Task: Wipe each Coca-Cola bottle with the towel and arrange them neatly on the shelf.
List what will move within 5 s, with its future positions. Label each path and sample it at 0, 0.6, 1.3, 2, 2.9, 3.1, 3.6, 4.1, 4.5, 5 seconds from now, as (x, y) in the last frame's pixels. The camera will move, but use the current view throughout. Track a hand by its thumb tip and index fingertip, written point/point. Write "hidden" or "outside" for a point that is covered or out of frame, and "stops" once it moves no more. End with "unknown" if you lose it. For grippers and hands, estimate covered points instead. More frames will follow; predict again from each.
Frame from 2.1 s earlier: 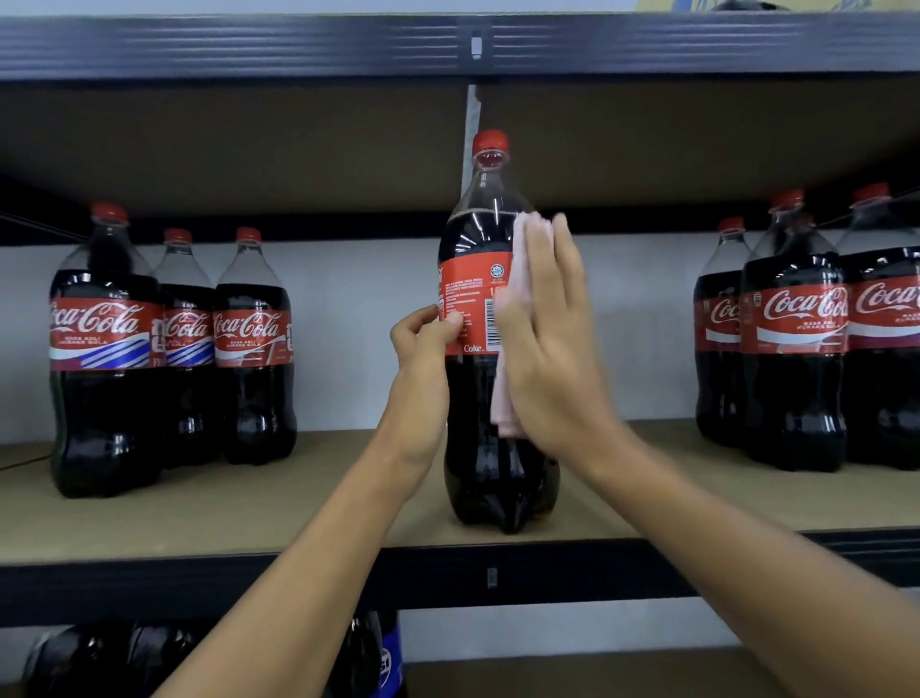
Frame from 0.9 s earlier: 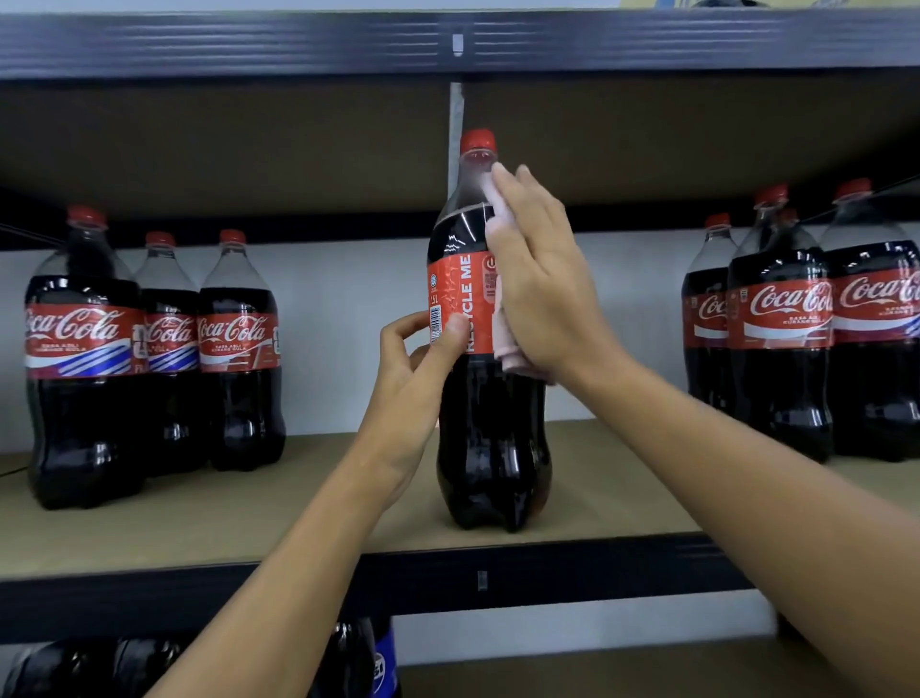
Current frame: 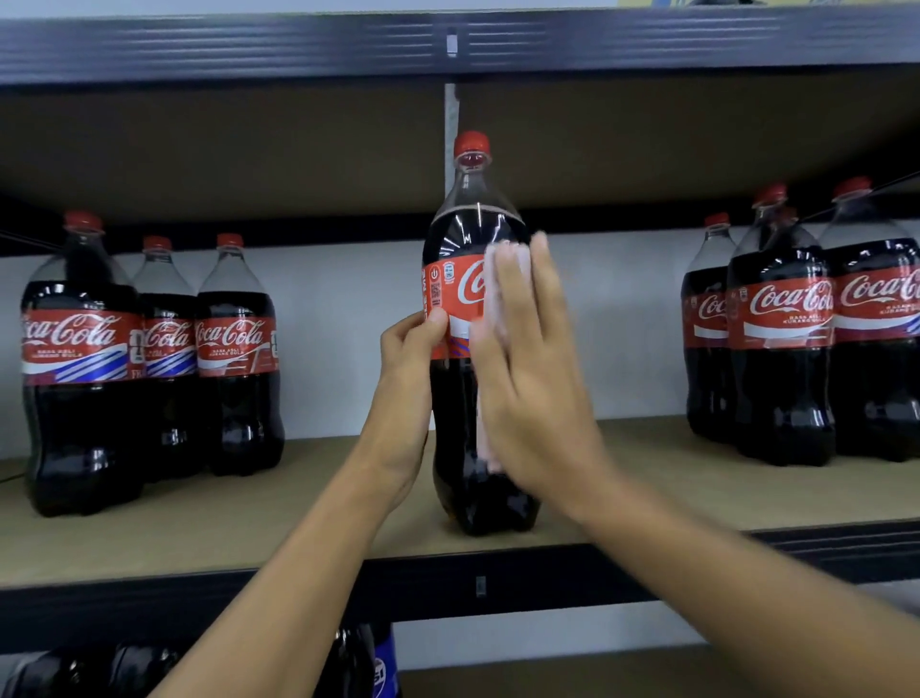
Coca-Cola bottle with blue-striped label: (477, 343) (478, 344) (481, 345) (495, 323) (496, 329) (483, 339) (482, 344) (483, 342) (482, 345) (527, 342)
pink towel: (493, 353) (492, 308) (511, 315) (518, 220) (527, 264) (505, 355) (566, 434) (672, 513) stops
left hand: (458, 304)/(454, 317) (449, 313)/(443, 316) (449, 313)/(442, 307) (470, 309)/(432, 235) (482, 303)/(440, 242) (469, 301)/(433, 258) (462, 304)/(432, 271) (468, 312)/(430, 267) (482, 434)/(425, 324) (533, 407)/(488, 327)
right hand: (485, 318)/(503, 244) (492, 269)/(502, 205) (531, 224)/(510, 203) (533, 130)/(524, 54) (553, 173)/(541, 123) (528, 289)/(552, 230) (561, 358)/(555, 312) (589, 452)/(587, 481) (508, 422)/(530, 305) (545, 399)/(555, 322)

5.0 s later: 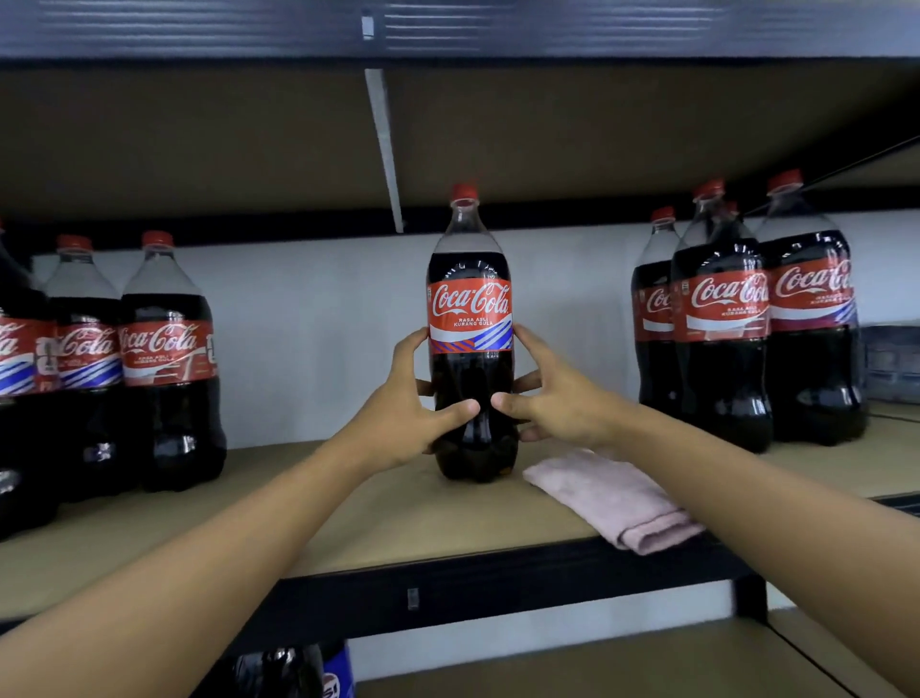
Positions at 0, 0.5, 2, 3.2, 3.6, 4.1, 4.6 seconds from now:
Coca-Cola bottle with blue-striped label: (470, 340) (552, 336) (596, 328) hidden (605, 330) stops
Coca-Cola bottle with red and white label: (170, 368) (170, 368) (170, 368) (171, 367) (202, 363) (319, 348) (398, 337)
left hand: (479, 406)/(432, 326) (570, 391)/(529, 328) (560, 358)/(514, 328) (166, 429)/(129, 372) (182, 419)/(145, 355) (304, 410)/(263, 338) (390, 404)/(334, 326)
right hand: (490, 397)/(501, 318) (584, 387)/(591, 321) (580, 350)/(596, 316) (176, 424)/(199, 372) (208, 421)/(241, 357) (334, 412)/(360, 332) (415, 410)/(446, 321)

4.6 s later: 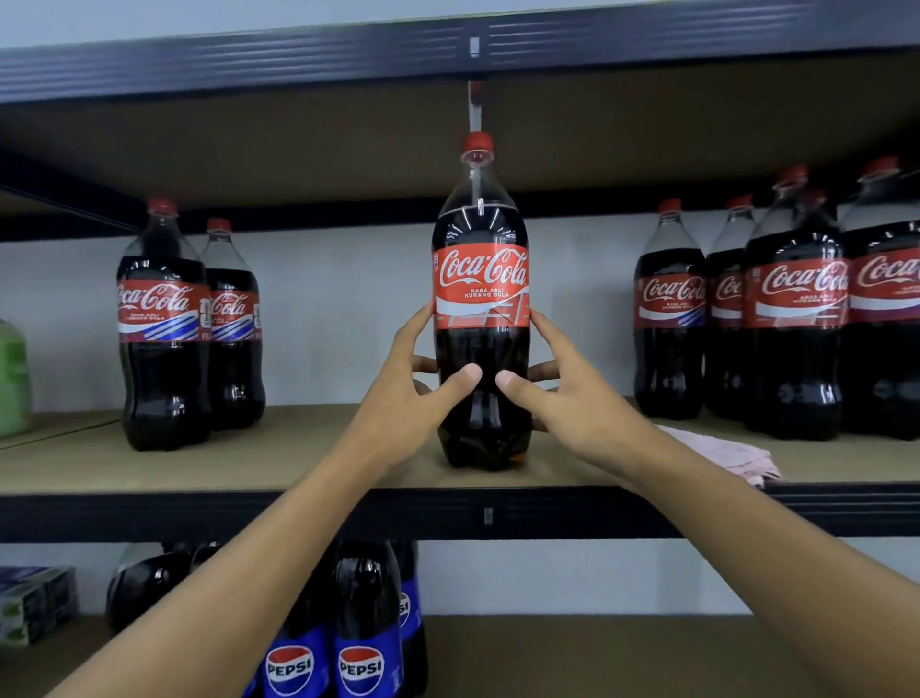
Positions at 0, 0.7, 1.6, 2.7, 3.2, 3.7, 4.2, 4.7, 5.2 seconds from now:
pink towel: (722, 455) (674, 473) (484, 313) (488, 320) (485, 223) (496, 307) (483, 363) (490, 285) (495, 253)
left hand: (475, 361)/(430, 296) (474, 372)/(432, 298) (463, 322)/(431, 275) (464, 342)/(457, 292) (464, 338)/(458, 293) (478, 314)/(466, 294) (451, 302)/(451, 280) (465, 298)/(436, 263) (451, 294)/(440, 263)
right hand: (496, 367)/(524, 295) (588, 435)/(588, 442) (467, 332)/(458, 272) (469, 337)/(465, 278) (485, 170)/(473, 154) (489, 266)/(510, 206) (481, 350)/(501, 270) (494, 238)/(502, 186) (495, 176)/(492, 146)

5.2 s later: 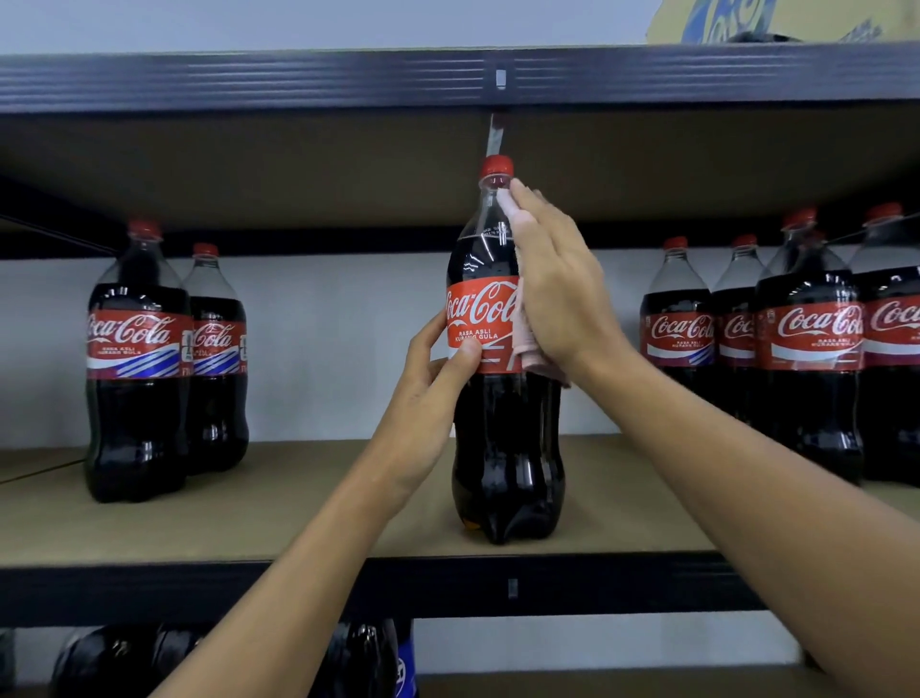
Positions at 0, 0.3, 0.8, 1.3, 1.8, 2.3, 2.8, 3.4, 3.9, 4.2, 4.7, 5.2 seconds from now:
pink towel: (525, 295) (522, 419) (514, 297) (517, 297) (520, 432) (512, 370) (509, 285) (515, 303) (512, 402) (509, 287) (510, 376) (504, 425)
left hand: (473, 337)/(456, 300) (457, 334)/(443, 294) (483, 321)/(460, 304) (490, 335)/(454, 313) (491, 339)/(458, 320) (468, 331)/(448, 334) (458, 325)/(470, 336) (470, 338)/(452, 325) (493, 316)/(464, 322) (460, 320)/(443, 302) (497, 320)/(459, 307) (469, 318)/(454, 312)
right hand: (522, 213)/(515, 181) (512, 379)/(530, 300) (513, 237)/(501, 197) (519, 234)/(509, 191) (513, 393)/(539, 312) (521, 318)/(536, 253) (507, 197)/(494, 172) (515, 223)/(511, 185) (515, 345)/(539, 278) (509, 205)/(497, 175) (517, 317)/(538, 255) (496, 385)/(538, 305)

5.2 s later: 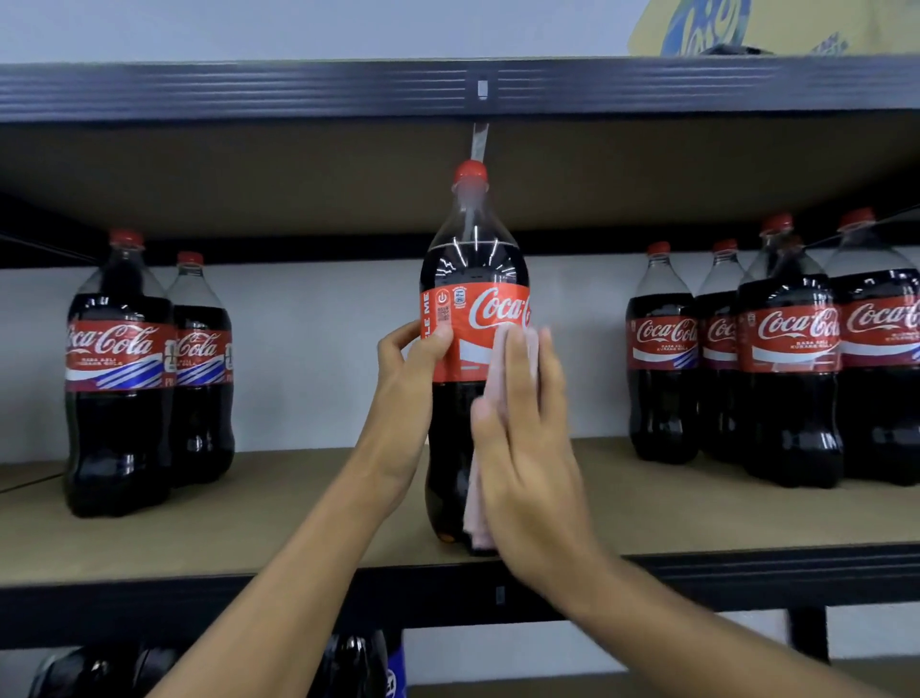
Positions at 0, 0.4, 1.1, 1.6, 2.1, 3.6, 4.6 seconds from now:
Coca-Cola bottle with red and white label: (477, 364) (492, 362) (490, 363) (509, 353) (521, 350) (516, 369) (569, 331)
pink towel: (489, 432) (499, 290) (500, 294) (527, 349) (524, 170) (681, 559) (685, 538)
left hand: (454, 325)/(440, 319) (457, 316)/(457, 322) (448, 314)/(447, 308) (468, 303)/(450, 264) (479, 329)/(444, 256) (462, 309)/(444, 282) (557, 391)/(506, 313)
right hand: (481, 393)/(521, 312) (503, 209)/(487, 178) (522, 222)/(507, 186) (548, 275)/(562, 217) (503, 61)/(452, 91) (609, 488)/(581, 472) (568, 383)/(591, 298)

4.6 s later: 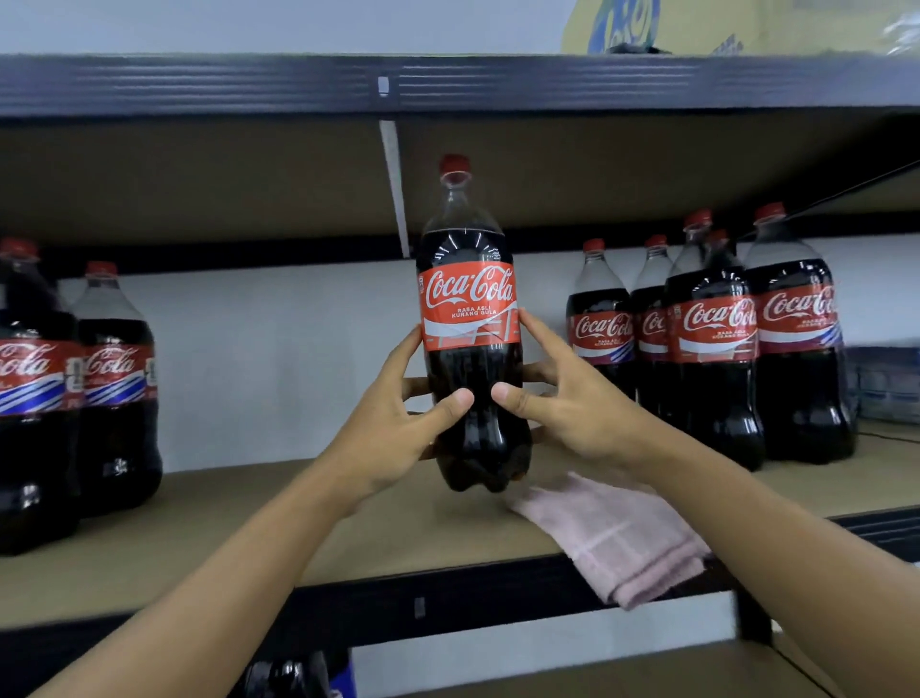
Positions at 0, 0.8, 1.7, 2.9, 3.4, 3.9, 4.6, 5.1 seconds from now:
Coca-Cola bottle with red and white label: (471, 331) (631, 355) (639, 352) hidden hidden (629, 352) stops
Coca-Cola bottle with blue-striped label: (29, 400) hidden hidden outside (28, 398) (240, 381) (418, 361) (414, 358)
pink towel: (615, 534) (615, 534) (615, 534) (615, 534) (615, 534) (615, 534) (615, 534) (617, 553)
left hand: (477, 392)/(430, 315) (639, 404)/(591, 339) (641, 391)/(591, 348) outside (8, 438)/outside (233, 424)/(199, 361) (412, 409)/(364, 344) (402, 407)/(360, 347)
right hand: (488, 383)/(511, 296) (655, 399)/(677, 329) (660, 390)/(669, 350) (24, 441)/(67, 385) (38, 457)/(84, 370) (257, 436)/(286, 351) (451, 426)/(460, 358) (509, 502)/(527, 516)

